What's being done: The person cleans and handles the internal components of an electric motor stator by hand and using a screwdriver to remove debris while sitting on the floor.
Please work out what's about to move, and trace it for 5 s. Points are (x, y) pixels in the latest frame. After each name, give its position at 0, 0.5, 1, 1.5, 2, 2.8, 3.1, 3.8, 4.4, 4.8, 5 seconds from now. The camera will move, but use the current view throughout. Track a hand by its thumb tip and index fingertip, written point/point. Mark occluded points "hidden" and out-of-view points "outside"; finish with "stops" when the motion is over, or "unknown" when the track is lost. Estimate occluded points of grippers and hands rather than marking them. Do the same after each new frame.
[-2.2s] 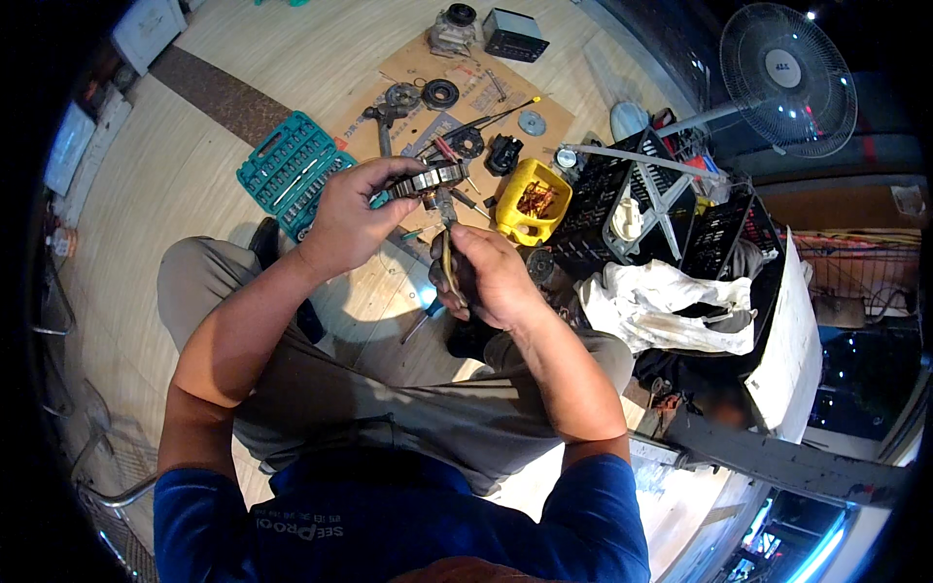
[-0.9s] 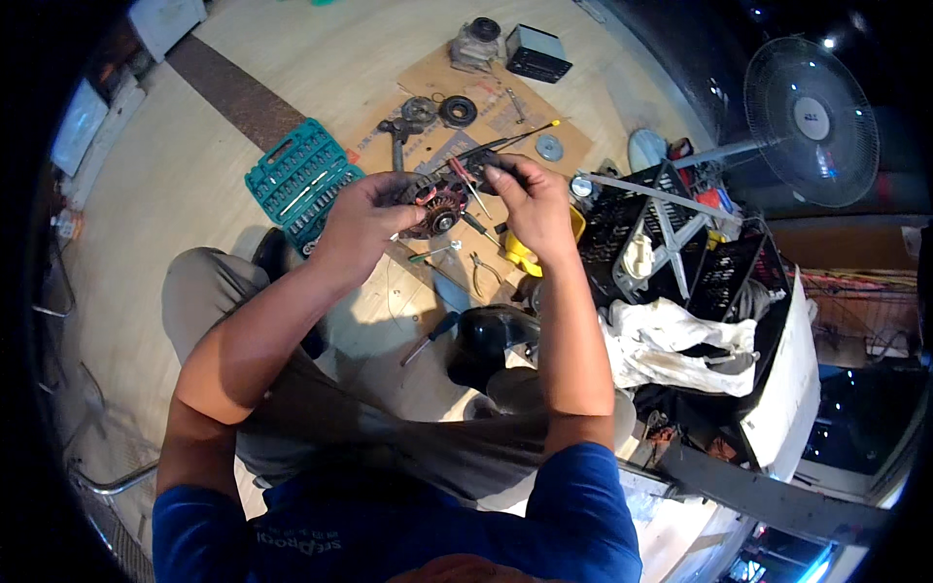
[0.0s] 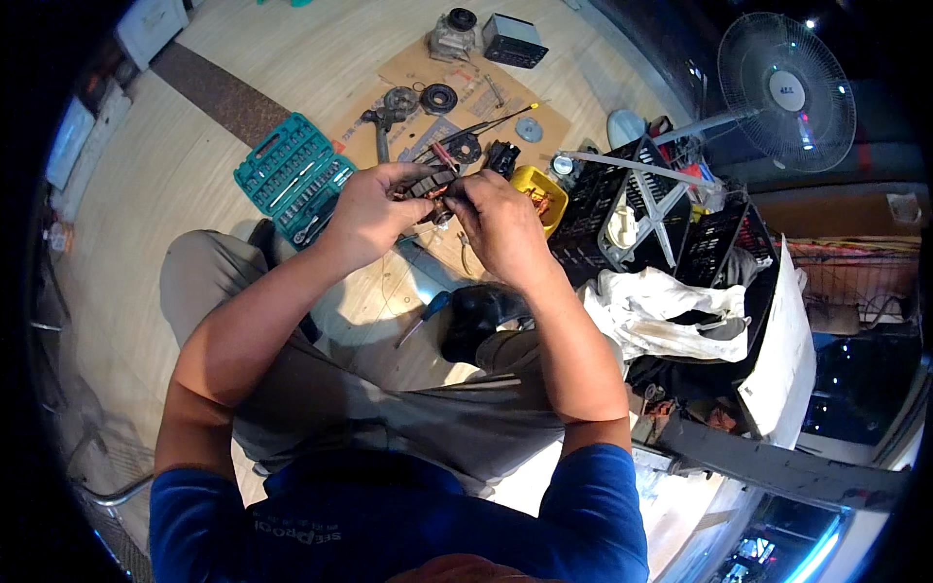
round motor stator with copper windings: (429, 191) (430, 190) (428, 189) (425, 193) (437, 187) (443, 233) (437, 208) (468, 178) (472, 186) (479, 199) (485, 215)
left hand: (427, 206)/(429, 181) (425, 208)/(426, 181) (430, 205)/(430, 166) (428, 207)/(424, 161) (420, 217)/(439, 173) (435, 230)/(436, 204) (418, 184)/(421, 183) (396, 160)/(412, 159) (374, 140)/(396, 142) (351, 133)/(364, 135) (340, 115)/(354, 121)
right hand: (455, 207)/(458, 194) (452, 208)/(459, 198) (452, 208)/(455, 194) (448, 210)/(457, 201) (463, 205)/(466, 213) (458, 190)/(468, 179) (455, 205)/(446, 195) (497, 169)/(476, 161) (498, 174)/(483, 172) (504, 185)/(493, 184) (506, 198)/(492, 189)

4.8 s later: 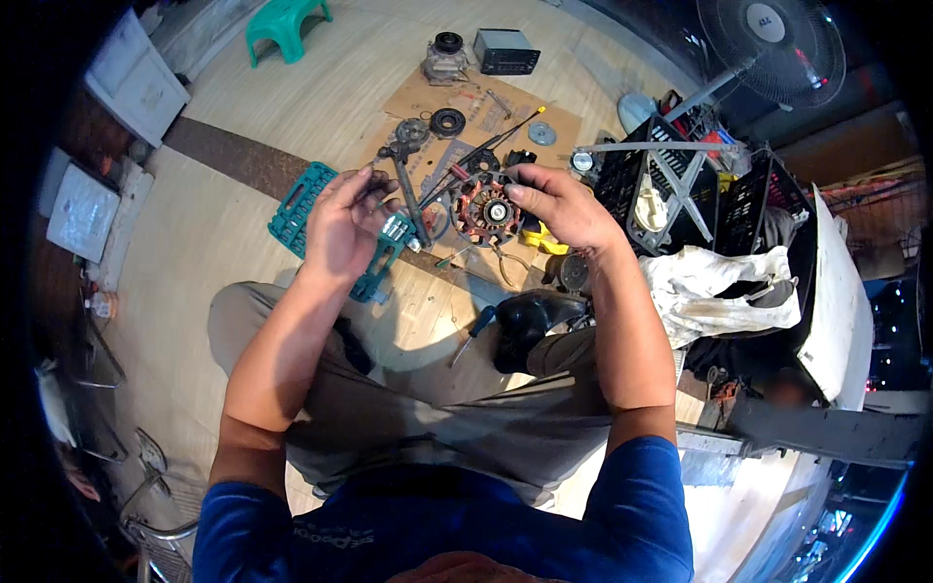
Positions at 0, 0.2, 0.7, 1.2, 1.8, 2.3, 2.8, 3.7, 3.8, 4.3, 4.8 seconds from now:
round motor stator with copper windings: (488, 208) (497, 223) (470, 260) (423, 198) (412, 191) (399, 182) (381, 176) (349, 165) (347, 161) (347, 154) (441, 234)
thin copper wire strand: (415, 187) (426, 188) (451, 190) (476, 193) (444, 218) (426, 231) (461, 194) hidden hidden hidden hidden
left hand: (357, 172)/(370, 172) (345, 157)/(360, 161) (448, 216)/(486, 233) (397, 181)/(429, 174) (386, 178)/(406, 161) (375, 172)/(396, 157) (354, 164)/(379, 151) (325, 156)/(346, 143) (319, 152)/(341, 137) (321, 147)/(347, 132) (419, 211)/(442, 200)
right hand: (507, 190)/(499, 191) (513, 202)/(500, 197) (477, 220)/(473, 204) (496, 213)/(500, 208) (455, 226)/(465, 225) (428, 245)/(434, 245) (500, 205)/(502, 204) (532, 320)/(510, 313) (507, 337)/(494, 336) (590, 260)/(587, 255) (605, 436)/(619, 408)

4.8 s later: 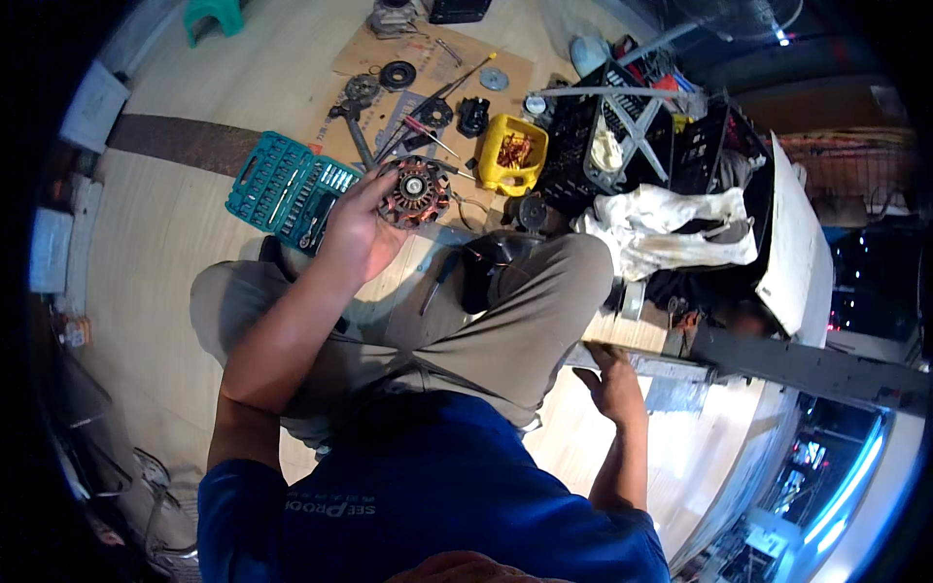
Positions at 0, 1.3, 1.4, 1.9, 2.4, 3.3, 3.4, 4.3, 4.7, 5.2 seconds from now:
round motor stator with copper windings: (413, 192) (396, 193) (390, 186) (379, 179) (369, 168) (409, 195) (410, 196) (388, 181) (381, 181) (396, 184)
thin copper wire strand: hidden hidden hidden hidden (490, 320) (417, 239) (424, 235) hidden hidden (546, 240)
left hand: (389, 173)/(410, 160) (374, 177)/(388, 166) (369, 172)/(379, 160) (357, 157)/(376, 148) (344, 152)/(358, 141) (381, 174)/(406, 161) (392, 182)/(403, 165) (364, 167)/(378, 151) (359, 163)/(375, 151) (377, 161)/(395, 151)
right hand: (579, 367)/(590, 341) (533, 249)/(533, 246) (519, 298)/(518, 291) (583, 274)/(583, 281) (555, 403)/(553, 402) (428, 246)/(414, 256) (429, 239)/(421, 248) (479, 282)/(478, 280) (498, 254)/(498, 257) (574, 247)/(575, 245)

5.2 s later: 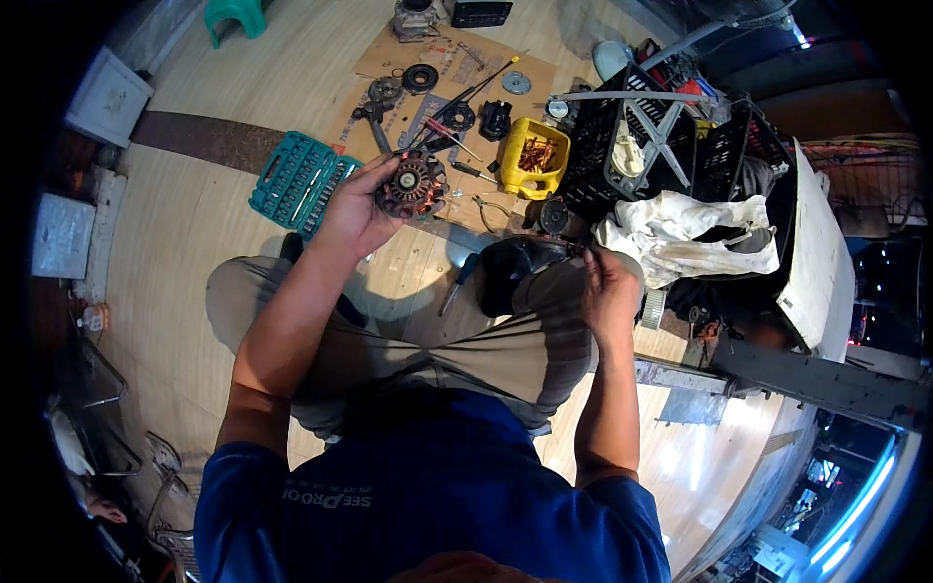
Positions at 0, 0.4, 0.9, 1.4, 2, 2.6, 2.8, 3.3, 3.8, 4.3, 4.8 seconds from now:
round motor stator with copper windings: (411, 185) (396, 171) (385, 167) (402, 177) (422, 194) (415, 190) (408, 187) (396, 178) (410, 189) (420, 197) (425, 208)
thin copper wire strand: (561, 243) (451, 348) (479, 349) (456, 300) (426, 236) hidden hidden hidden (499, 289) (480, 272) (445, 240)
left hand: (392, 162)/(411, 153) (368, 154)/(387, 144) (358, 154)/(370, 143) (373, 166)/(389, 150) (383, 176)/(416, 165) (391, 173)/(408, 163) (380, 167)/(403, 160) (370, 161)/(388, 154) (377, 171)/(404, 159) (393, 175)/(415, 167) (396, 182)/(425, 177)
right hand: (589, 252)/(591, 249) (481, 386)/(475, 379) (500, 376)/(494, 370) (561, 450)/(562, 435) (427, 250)/(420, 258) (472, 299)/(470, 296) (452, 295)/(450, 293) (542, 353)/(534, 344) (581, 435)/(581, 435) (586, 421)/(590, 401) (447, 243)/(438, 247)

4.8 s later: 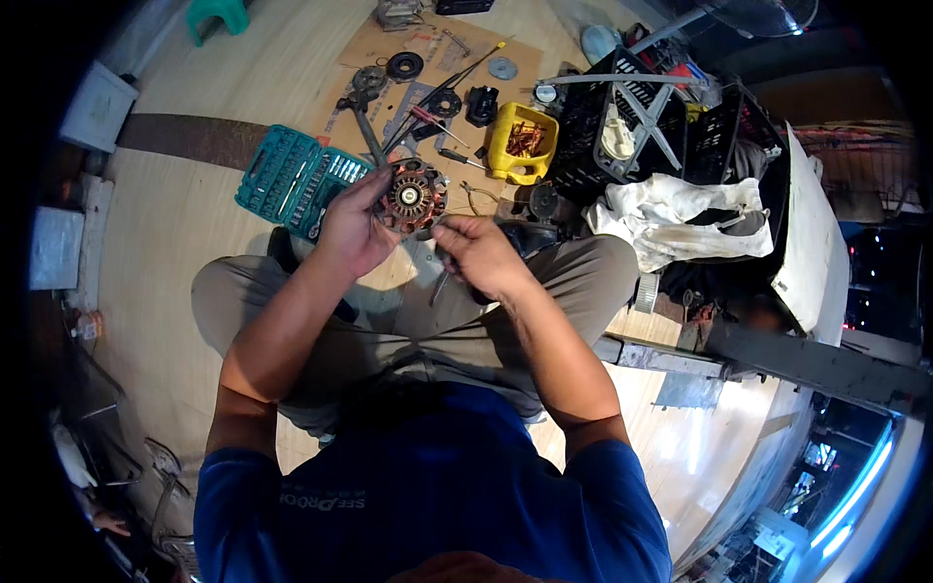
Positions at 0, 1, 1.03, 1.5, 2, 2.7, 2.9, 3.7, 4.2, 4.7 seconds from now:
round motor stator with copper windings: (410, 195) (392, 183) (387, 179) (367, 168) (359, 166) (401, 202) (412, 204) (405, 202) (395, 191) (387, 184)
thin copper wire strand: (432, 227) (498, 296) (500, 298) (524, 323) (506, 295) (455, 301) hidden hidden hidden hidden
left hand: (379, 170)/(408, 163) (362, 161)/(385, 153) (358, 159)/(381, 150) (333, 148)/(361, 136) (328, 154)/(346, 145) (376, 176)/(410, 175) (387, 176)/(419, 175) (379, 180)/(403, 174) (372, 171)/(392, 164) (359, 159)/(386, 157)
right hand: (433, 230)/(424, 235) (524, 277)/(521, 279) (507, 304)/(506, 307) (536, 347)/(533, 344) (615, 400)/(616, 392) (540, 476)/(550, 453) (601, 362)/(605, 352) (421, 302)/(421, 296) (513, 289)/(516, 287) (548, 271)/(549, 272)

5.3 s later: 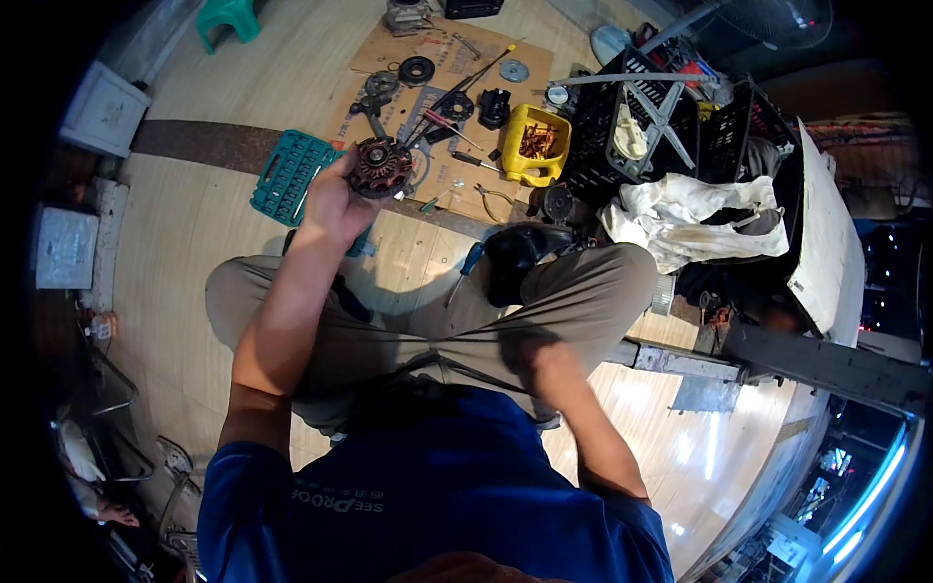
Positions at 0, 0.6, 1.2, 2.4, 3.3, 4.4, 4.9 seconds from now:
round motor stator with copper windings: (379, 168) (394, 178) (379, 164) (408, 187) (405, 188) (388, 162) (409, 170)
left hand: (353, 147)/(380, 141) (369, 146)/(397, 149) (347, 146)/(373, 136) (378, 165)/(401, 156) (377, 162)/(399, 160) (356, 148)/(383, 137) (375, 157)/(406, 139)
right hand: (528, 360)/(525, 359) (659, 304)/(660, 301) (581, 430)/(580, 430) (432, 225)/(424, 232) (544, 214)/(549, 213) (512, 319)/(514, 313) (449, 249)/(465, 216)

